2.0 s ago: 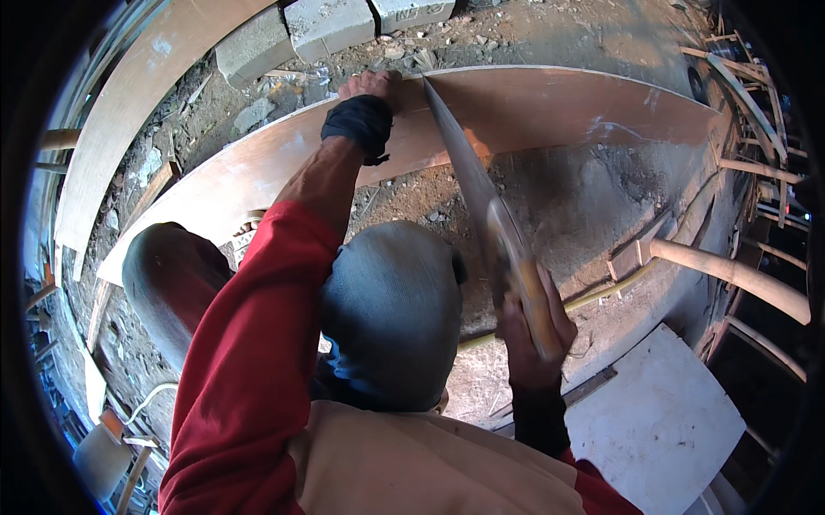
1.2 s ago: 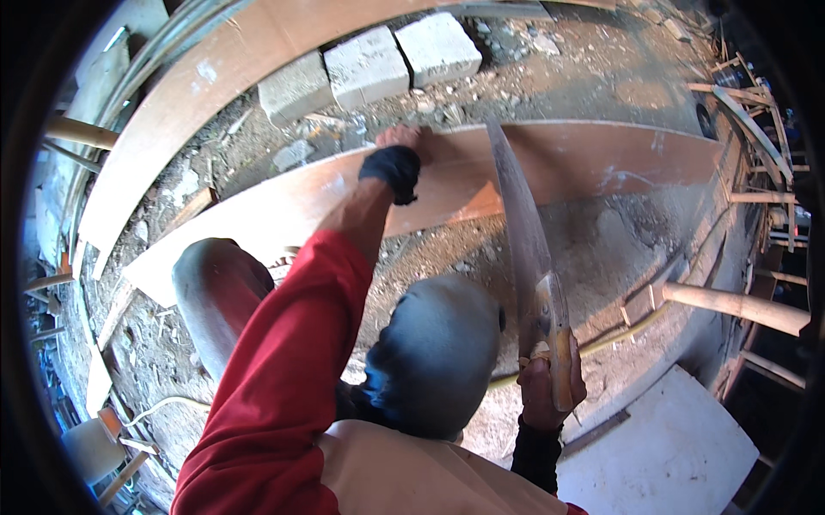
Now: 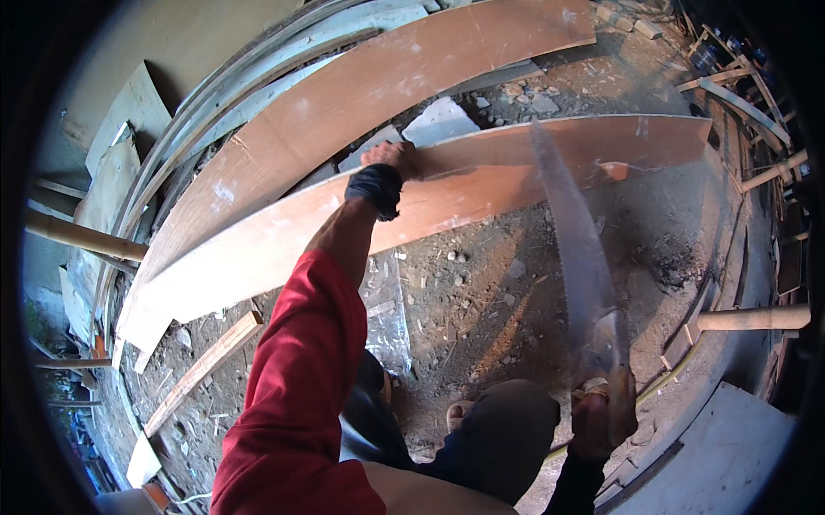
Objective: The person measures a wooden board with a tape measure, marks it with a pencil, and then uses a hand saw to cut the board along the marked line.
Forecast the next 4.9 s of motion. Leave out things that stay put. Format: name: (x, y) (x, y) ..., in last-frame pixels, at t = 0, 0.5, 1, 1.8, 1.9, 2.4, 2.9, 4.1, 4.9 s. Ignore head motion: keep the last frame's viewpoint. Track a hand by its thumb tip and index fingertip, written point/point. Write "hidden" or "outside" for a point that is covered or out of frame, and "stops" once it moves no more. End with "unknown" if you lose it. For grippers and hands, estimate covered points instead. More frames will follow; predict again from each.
long plywood board: (419, 191) (386, 242) (364, 270) (337, 324) (332, 324) (379, 259) (412, 246) (402, 232) (411, 231)
hand saw with wooden handle: (586, 283) (568, 340) (548, 332) (548, 332) (548, 332) (548, 332) (563, 327) (510, 343) (524, 323)
gray concrete block: (374, 145) (374, 145) (374, 145) (389, 193) (412, 224) (450, 275) stops
small yellow pencil: hidden (413, 196) (366, 221) (374, 280) (371, 276) (332, 224) (364, 203) hidden hidden
left hand: (419, 169)/(408, 144) (439, 222)/(435, 211) (402, 254)/(397, 247) (400, 308)/(396, 300) (399, 306)/(394, 297) (376, 259)/(369, 243) (411, 239)/(398, 218) (402, 214)/(383, 186) (424, 216)/(406, 193)
right hand: (595, 393)/(621, 366) (550, 388)/(562, 365) (461, 107)/(443, 98) (372, 177)/(376, 173) (390, 202)/(392, 199) (525, 102)/(501, 82) (520, 390)/(521, 374) (534, 415)/(560, 376) (549, 397)/(570, 359)

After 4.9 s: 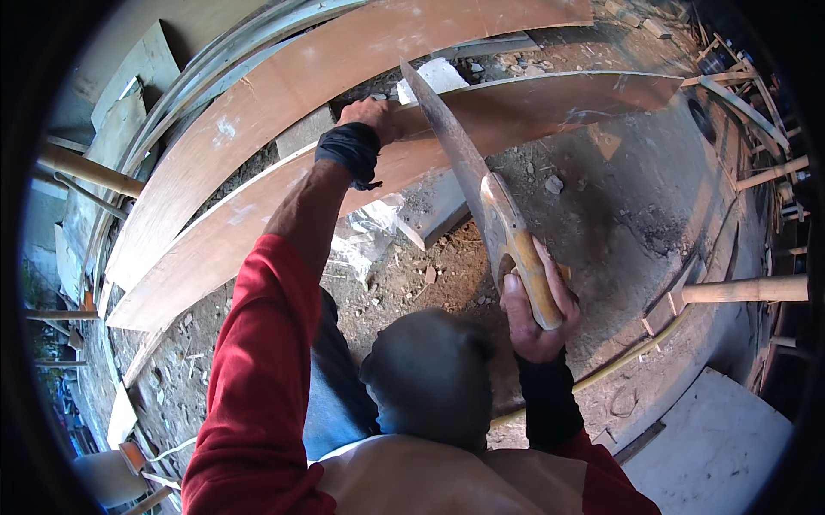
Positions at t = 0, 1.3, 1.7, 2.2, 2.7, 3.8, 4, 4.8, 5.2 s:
hand saw with wooden handle: (483, 193) (494, 191) (490, 178) (475, 185) (462, 162) (478, 208) (449, 132) (478, 205) (442, 136)
right hand: (513, 282)/(533, 241) (535, 272)/(545, 234) (523, 256)/(538, 213) (507, 267)/(524, 226) (494, 245)/(508, 208) (506, 278)/(525, 237) (466, 180)/(476, 151) (502, 275)/(519, 232) (462, 197)/(474, 162)

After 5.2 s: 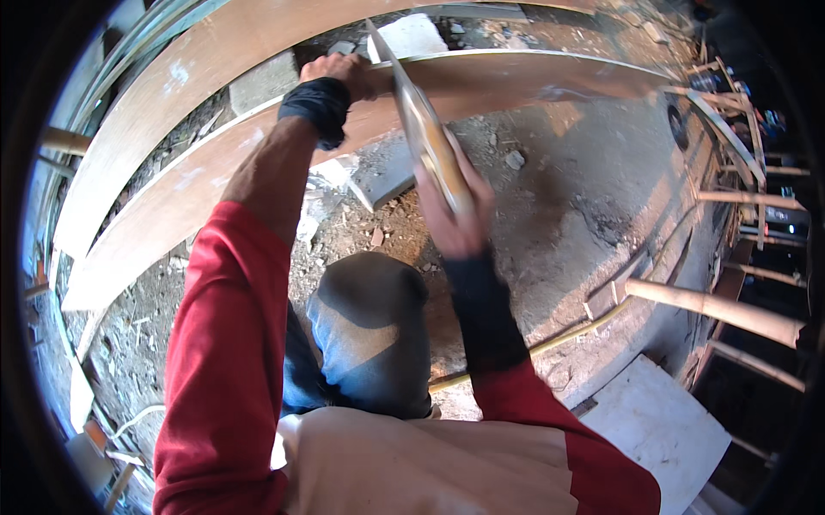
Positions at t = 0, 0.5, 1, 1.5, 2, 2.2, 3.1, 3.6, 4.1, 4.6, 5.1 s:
hand saw with wooden handle: (415, 116) (411, 93) (407, 90) (403, 78) (405, 87) (441, 202) (415, 136) (407, 95) (403, 87) (411, 101) (411, 139)
right hand: (427, 185)/(444, 148) (422, 157)/(440, 118) (422, 162)/(436, 129) (415, 138)/(429, 104) (417, 154)/(429, 122) (457, 280)/(475, 240) (423, 200)/(441, 164) (416, 153)/(431, 121) (411, 157)/(426, 125) (413, 160)/(432, 122) (416, 206)/(438, 171)

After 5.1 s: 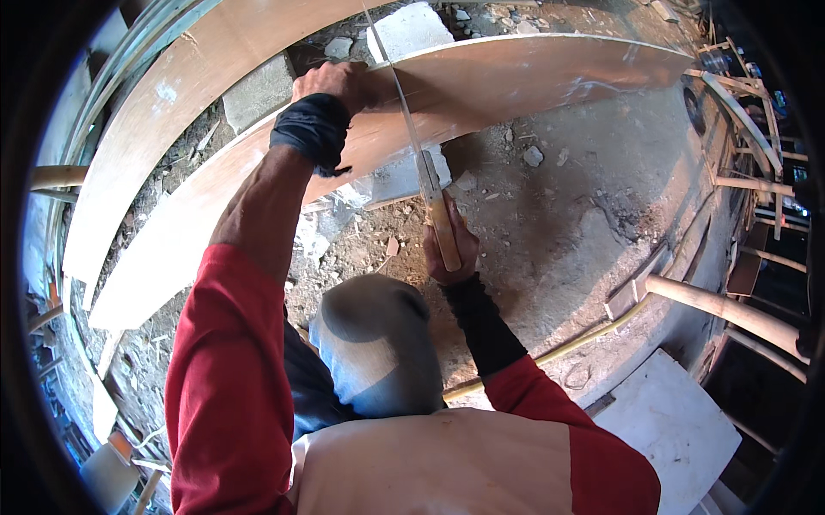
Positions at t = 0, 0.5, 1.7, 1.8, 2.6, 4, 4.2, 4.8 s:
long plywood board: (370, 122) (390, 118) (390, 116) (392, 117) (390, 116) (388, 116) (391, 114) (399, 116)
hand saw with wooden handle: (421, 154) (476, 200) (469, 262) (472, 264) (441, 154) (444, 169) (465, 238) (439, 149)
left hand: (372, 96)/(358, 77) (387, 108)/(376, 84) (386, 98)/(369, 82) (387, 101)/(370, 87) (394, 103)/(377, 82) (391, 96)/(368, 77) (390, 109)/(368, 83) (401, 106)/(377, 88)
right hand: (431, 227)/(453, 190) (487, 266)/(505, 218) (454, 251)/(466, 220) (456, 259)/(467, 225) (445, 214)/(460, 175) (455, 246)/(472, 210) (471, 303)/(490, 264) (450, 223)/(465, 188)

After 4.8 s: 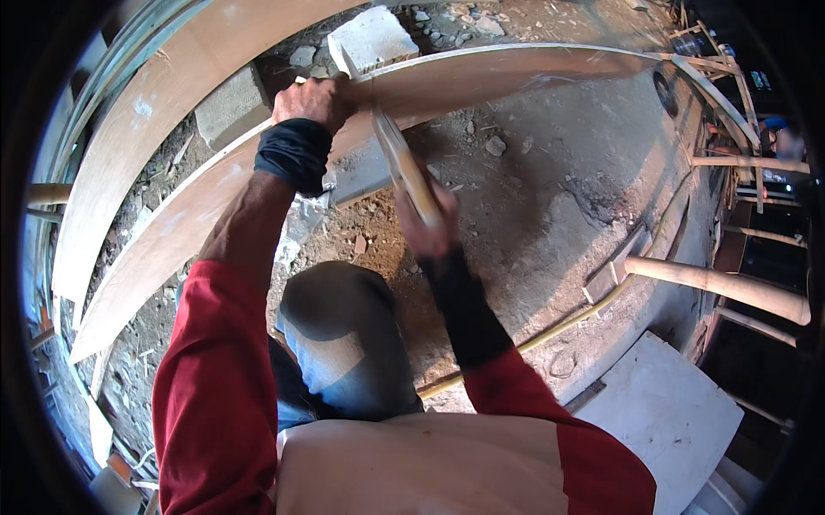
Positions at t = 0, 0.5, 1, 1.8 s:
hand saw with wooden handle: (388, 139) (379, 115) (393, 149) (432, 242)
left hand: (353, 103)/(332, 89) (344, 101)/(330, 81) (341, 94)/(331, 66) (344, 93)/(332, 77)
right hand: (403, 209)/(416, 174) (389, 170)/(396, 147) (408, 208)/(417, 172) (448, 301)/(459, 264)

